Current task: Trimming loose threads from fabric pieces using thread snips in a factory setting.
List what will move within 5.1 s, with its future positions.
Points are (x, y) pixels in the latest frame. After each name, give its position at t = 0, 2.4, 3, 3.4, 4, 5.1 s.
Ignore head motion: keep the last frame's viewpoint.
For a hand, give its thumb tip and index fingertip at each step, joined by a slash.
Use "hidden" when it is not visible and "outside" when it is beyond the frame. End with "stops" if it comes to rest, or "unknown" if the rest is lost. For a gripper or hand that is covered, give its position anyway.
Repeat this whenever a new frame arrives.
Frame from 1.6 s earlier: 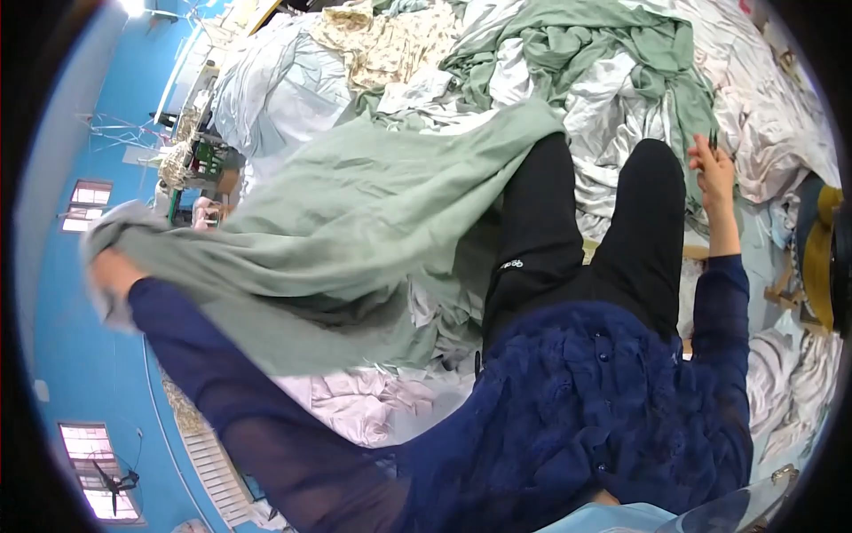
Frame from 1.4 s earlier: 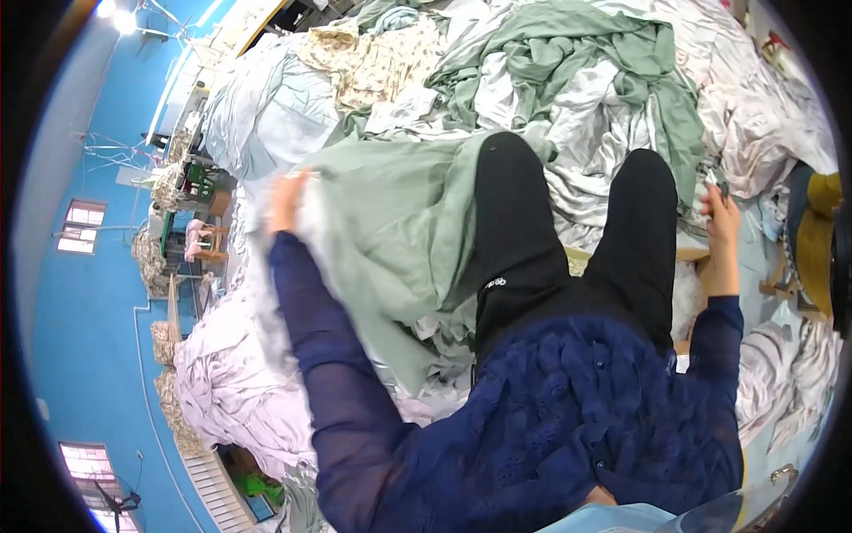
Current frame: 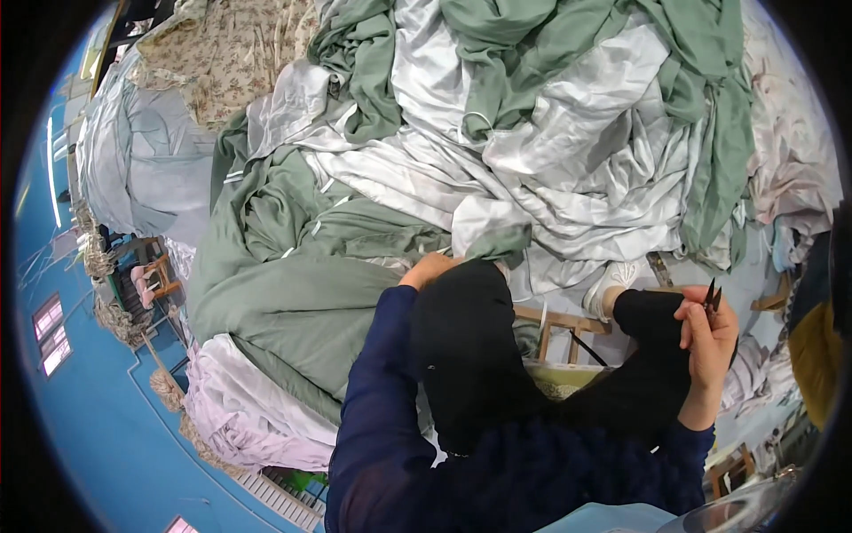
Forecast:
black thread snips: (711, 301) hidden (669, 348) (608, 179) (566, 120) hidden
green and white fabric cover: (546, 193) (596, 295) (476, 414) (525, 219) (511, 187) (734, 523)
left hand: (456, 255)/(447, 262) (662, 459)/(672, 459) (340, 522)/(334, 495) (567, 321)/(568, 302) (596, 309)/(581, 283) (80, 309)/(69, 289)
right hand: (695, 303)/(688, 289) (658, 364)/(666, 326) (655, 353)/(643, 358) (589, 176)/(586, 177) (547, 115)/(552, 116) unknown

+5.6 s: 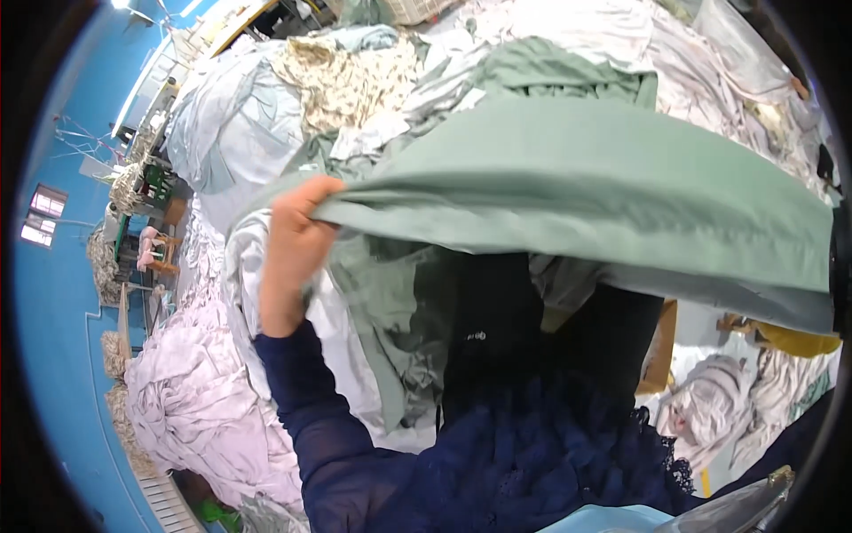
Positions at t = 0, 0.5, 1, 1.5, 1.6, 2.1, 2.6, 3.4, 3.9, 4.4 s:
black thread snips: hidden hidden (512, 250) (556, 89) (490, 173) (478, 187) (545, 138) (704, 352) (693, 340) (670, 282)
green and white fabric cover: (586, 193) (550, 243) (522, 238) (500, 241) (502, 243) (497, 250) (502, 245) (567, 247) (570, 251) (567, 234)
left hand: (334, 213)/(346, 194) (409, 283)/(422, 262) (484, 330)/(487, 306) (492, 325)/(486, 304) (494, 324)/(486, 303) (501, 318)/(490, 303) (501, 319)/(488, 306) (530, 302)/(531, 278) (530, 318)/(533, 279) (572, 286)/(591, 268)

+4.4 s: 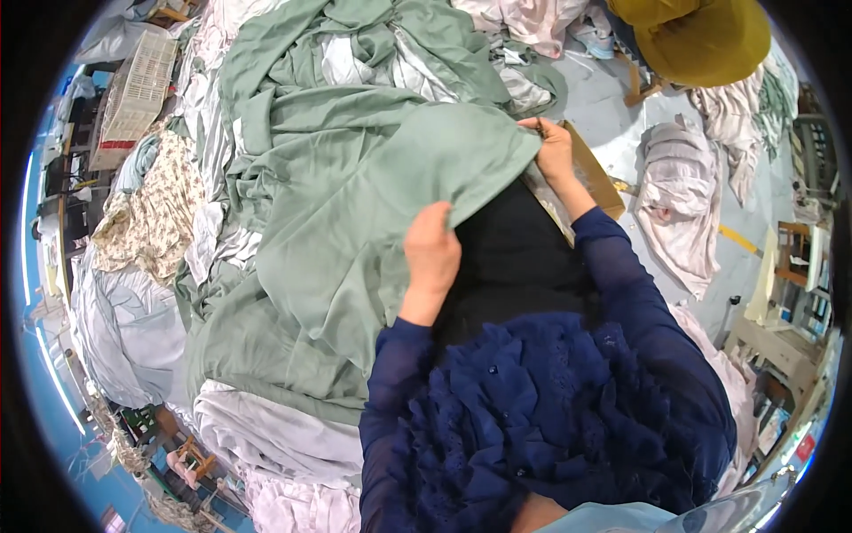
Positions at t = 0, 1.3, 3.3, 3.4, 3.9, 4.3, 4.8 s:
black thread snips: (541, 129) (579, 208) (613, 202) (559, 244) (491, 264) (373, 338) (374, 310)
green and white fabric cover: (386, 193) (396, 212) (391, 235) (388, 235) (368, 258) (366, 250) (362, 250)
left hand: (438, 230)/(441, 198) (466, 258)/(466, 255) (463, 289)/(466, 292) (459, 278)/(469, 286) (468, 280)/(477, 283) (446, 349)/(437, 348) (382, 363)/(379, 361)
right hand: (521, 138)/(519, 125) (568, 209)/(560, 200) (600, 199)/(605, 178) (543, 243)/(540, 219) (484, 270)/(472, 255) (376, 343)/(355, 336) (368, 322)/(371, 314)

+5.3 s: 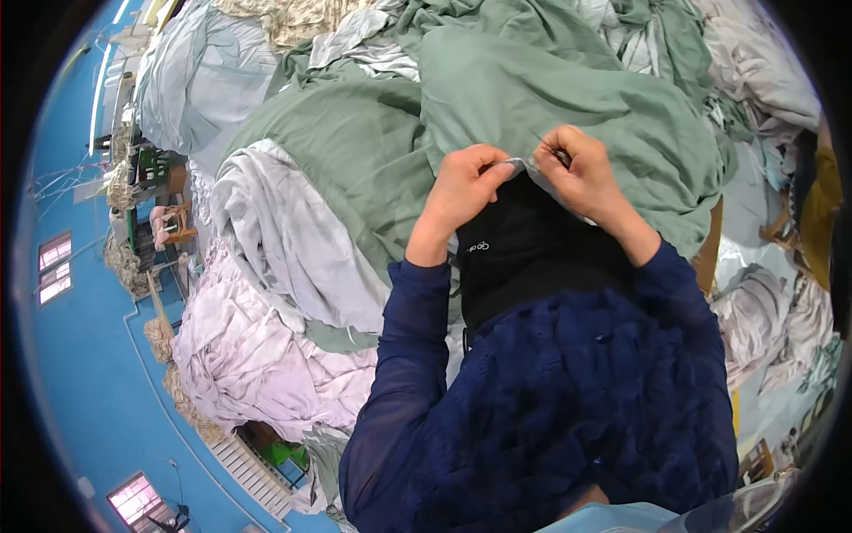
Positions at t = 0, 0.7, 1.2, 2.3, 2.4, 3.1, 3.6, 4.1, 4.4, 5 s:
black thread snips: (558, 153) (548, 127) (541, 123) (512, 155) (511, 156) (513, 153) (577, 195) (715, 245) (744, 299) (571, 118)
green and white fabric cover: (566, 113) (561, 98) (556, 99) (553, 107) (554, 107) (556, 108) (562, 110) (576, 119) (578, 120) (566, 97)
left hand: (509, 164)/(510, 167) (524, 149)/(529, 147) (492, 134)/(492, 131) (495, 153)/(493, 153) (495, 154)/(493, 153) (497, 154)/(496, 153) (545, 191)/(549, 194) (522, 178)/(510, 154) (502, 160)/(502, 146) (488, 163)/(489, 159)
right hand: (540, 154)/(549, 157) (535, 128)/(541, 129) (536, 133)/(537, 116) (534, 165)/(522, 144) (533, 165)/(519, 144) (536, 161)/(520, 141) (553, 202)/(548, 180) (706, 233)/(706, 232) (739, 285)/(741, 281) (548, 138)/(553, 137)

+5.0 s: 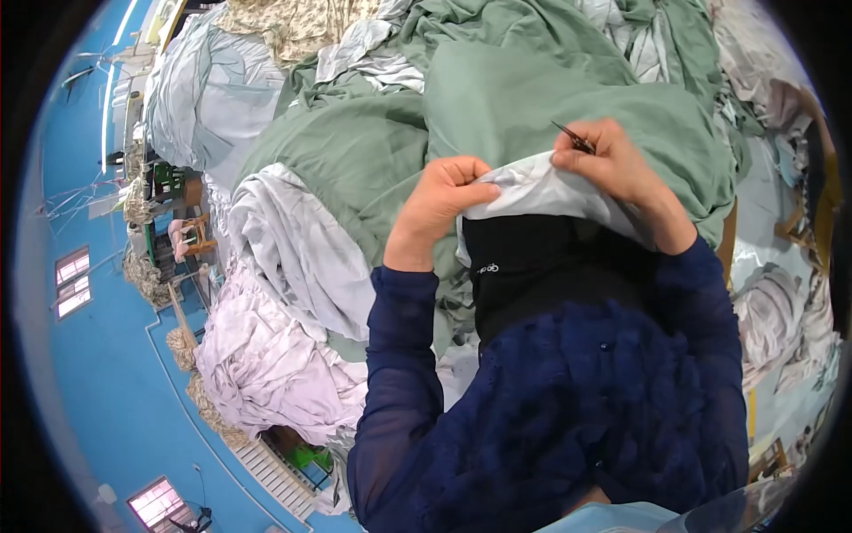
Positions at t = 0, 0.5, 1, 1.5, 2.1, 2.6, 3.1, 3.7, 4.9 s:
black thread snips: (578, 140) (570, 139) (543, 156) (550, 169) (524, 174) (519, 174) (601, 141) (681, 192) (717, 274)
green and white fabric cover: (572, 117) (565, 108) (563, 110) (564, 112) (560, 111) (559, 113) (571, 119) (588, 131) (587, 170)
left hand: (496, 190)/(497, 185) (495, 162)/(507, 167) (505, 166)/(516, 170) (503, 163)/(510, 173) (503, 162)/(514, 172) (503, 162)/(513, 171) (498, 163)/(505, 173) (455, 158)/(461, 160) (442, 246)/(442, 242)
right hand: (556, 162)/(560, 160) (546, 143)/(545, 133) (521, 173)/(524, 166) (538, 176)/(544, 160) (527, 184)/(527, 164) (527, 181)/(525, 164) (593, 154)/(597, 135) (683, 202)/(684, 181) (717, 274)/(717, 260)

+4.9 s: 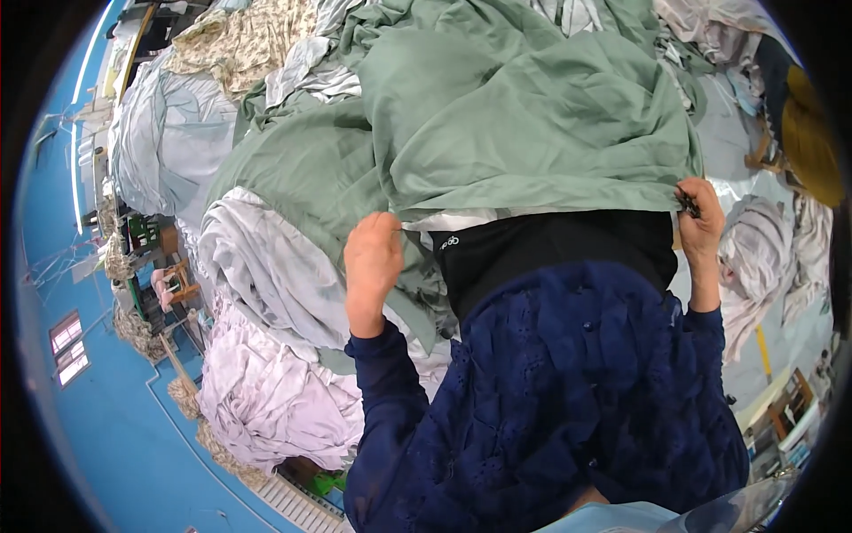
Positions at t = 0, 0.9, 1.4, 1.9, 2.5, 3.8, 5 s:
black thread snips: (688, 204) (683, 153) (577, 190) (665, 183) (590, 179) (591, 181) (682, 198)
left hand: (400, 230)/(398, 227) (558, 194)/(557, 171) (558, 195)/(556, 181) stops
right hand: (688, 204)/(684, 188) (676, 157)/(678, 138) (567, 199)/(572, 195) (635, 185)/(636, 190) (568, 189)/(574, 200) (568, 194)/(576, 203) (658, 207)/(659, 214)

